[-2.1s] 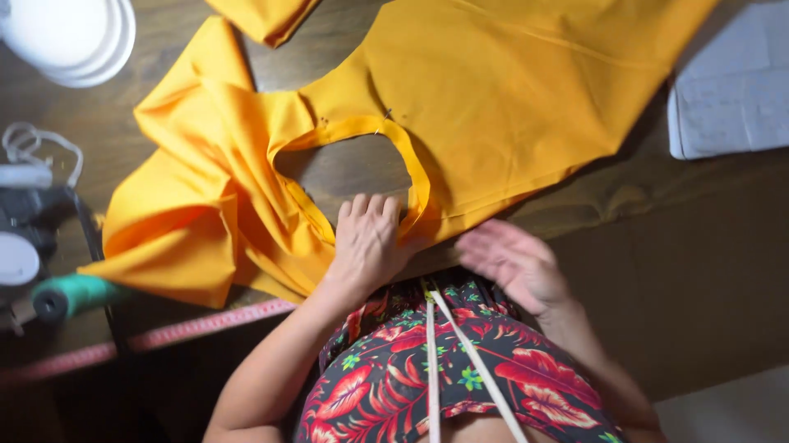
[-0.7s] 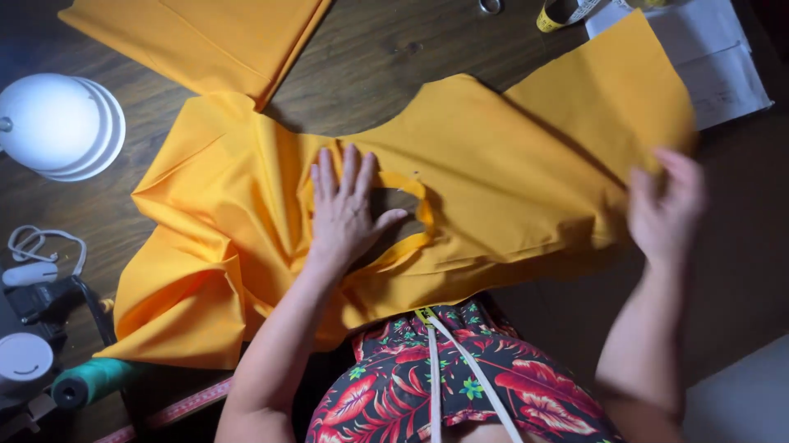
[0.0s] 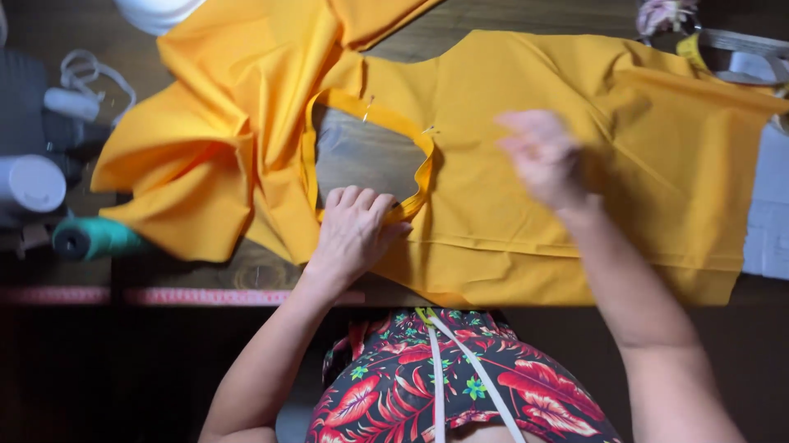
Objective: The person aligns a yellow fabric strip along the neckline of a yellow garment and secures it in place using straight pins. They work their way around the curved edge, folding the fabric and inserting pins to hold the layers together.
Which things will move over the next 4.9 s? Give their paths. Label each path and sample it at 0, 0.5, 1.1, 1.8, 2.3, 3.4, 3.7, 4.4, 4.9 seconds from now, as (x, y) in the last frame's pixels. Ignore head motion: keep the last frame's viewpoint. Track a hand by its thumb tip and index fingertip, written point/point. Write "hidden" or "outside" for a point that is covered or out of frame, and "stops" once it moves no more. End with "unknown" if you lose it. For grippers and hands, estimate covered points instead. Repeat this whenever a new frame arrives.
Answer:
yellow garment: (444, 178) (440, 185) (447, 192) (452, 213) (452, 212) (450, 205) (454, 200) (453, 197) (441, 188)
yellow fabric neckline strip: (425, 175) (419, 171) (422, 169) (415, 196) (417, 201) (394, 224) (397, 223) (423, 153) (420, 149)
left hand: (407, 233)/(391, 204) (430, 193)/(403, 190) (426, 196)/(418, 203) (402, 214)/(399, 216) (398, 224)/(400, 221) (368, 227)/(363, 234) (363, 222)/(358, 232) (354, 214)/(346, 213) (355, 214)/(345, 215)
right hand: (509, 141)/(507, 120) (421, 162)/(421, 156) (419, 156)/(423, 152) (424, 185)/(421, 189) (424, 198)/(416, 196) (409, 229)/(411, 224) (412, 222)/(412, 219) (395, 226)/(405, 228) (362, 224)/(366, 223)

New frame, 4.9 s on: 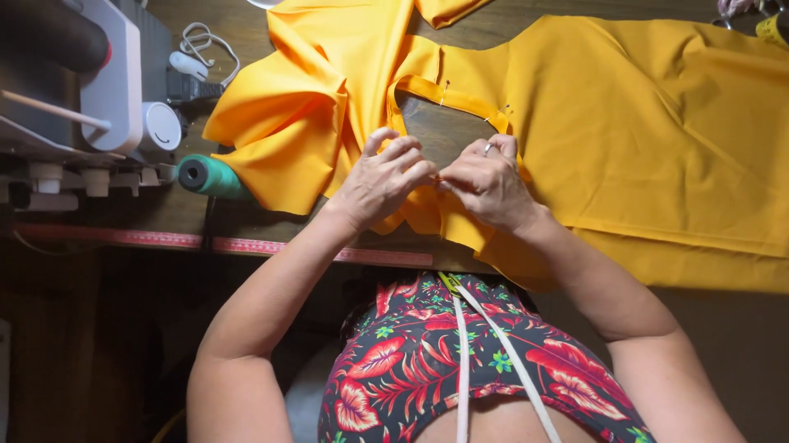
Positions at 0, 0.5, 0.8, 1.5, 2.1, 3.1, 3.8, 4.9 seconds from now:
yellow garment: (518, 148) (515, 153) (520, 151) (525, 144) (516, 149) (510, 143) (525, 149) (534, 150)
yellow fabric neckline strip: (493, 117) (497, 124) (503, 123) (504, 128) (511, 138) (512, 154) (518, 169) (516, 161)
left hand: (432, 171)/(421, 174) (421, 172)/(412, 174) (431, 164)/(423, 166) (438, 153)/(430, 157) (423, 150)/(413, 151) (400, 127)/(396, 134) (349, 222)/(341, 212) (471, 217)/(486, 200)
right hand: (437, 183)/(440, 182) (448, 189)/(452, 191) (438, 176)/(439, 176) (445, 178)/(447, 160) (439, 179)/(449, 184) (402, 178)/(421, 169) (545, 229)/(585, 185) (497, 155)/(538, 148)

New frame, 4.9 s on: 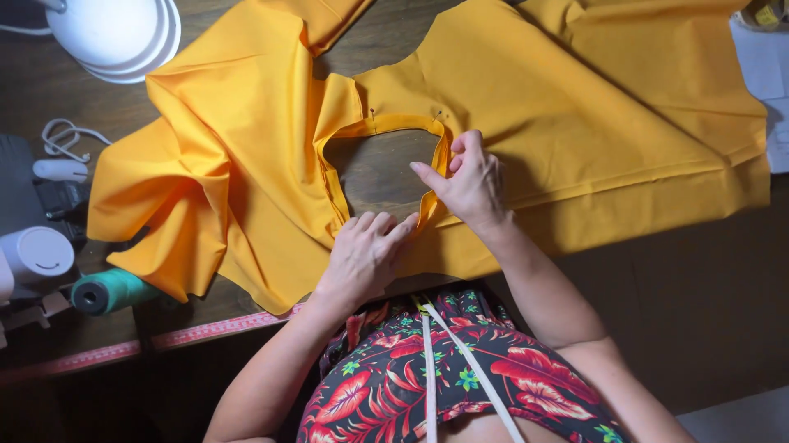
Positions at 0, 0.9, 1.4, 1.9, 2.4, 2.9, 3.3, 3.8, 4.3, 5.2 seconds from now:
yellow garment: (450, 154) (440, 156) (436, 151) (436, 153) (430, 152) (426, 153) (422, 154) (427, 147) (427, 152) (419, 155)
yellow fabric neckline strip: (439, 166) (443, 182) (444, 177) (446, 176) (441, 177) (437, 182) (434, 181) (439, 174) (438, 177) (428, 183)
left hand: (409, 239)/(418, 218) (415, 173)/(414, 119) (417, 143)/(419, 135) (425, 133)/(427, 130) (413, 134)/(417, 124) (409, 175)/(405, 106) (412, 173)/(400, 102) (402, 175)/(406, 155) (405, 134)/(385, 136) (404, 145)/(382, 131)
right hand: (418, 167)/(456, 148) (446, 164)/(444, 165) (436, 155)/(434, 153) (438, 153)/(446, 155) (439, 153)/(447, 160) (430, 151)/(434, 159) (425, 145)/(431, 155) (434, 146)/(428, 148) (427, 148)/(425, 137) (422, 150)/(421, 144)

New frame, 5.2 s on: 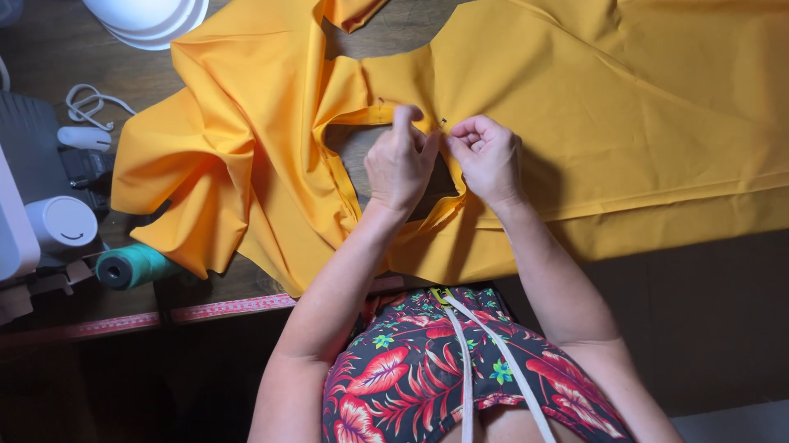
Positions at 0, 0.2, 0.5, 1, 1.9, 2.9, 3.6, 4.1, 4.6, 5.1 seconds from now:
yellow fabric neckline strip: (456, 175) (452, 179) (451, 177) (451, 176) (451, 174) (452, 175) (448, 173) (442, 167) stops
left hand: (436, 134)/(415, 118) (435, 136)/(429, 137) (426, 148)/(425, 125) (435, 174)/(420, 127) (445, 188)/(430, 134) (444, 181)/(440, 139) (442, 185)/(436, 136) (442, 185)/(422, 128) (447, 190)/(416, 120) (448, 192)/(417, 116)
right hand: (453, 140)/(453, 133) (451, 140)/(450, 138) (449, 138)/(451, 137) (447, 134)/(451, 138) (461, 166)/(463, 156) (458, 155)/(461, 167) (455, 159)/(462, 176) (443, 133)/(457, 155) stops

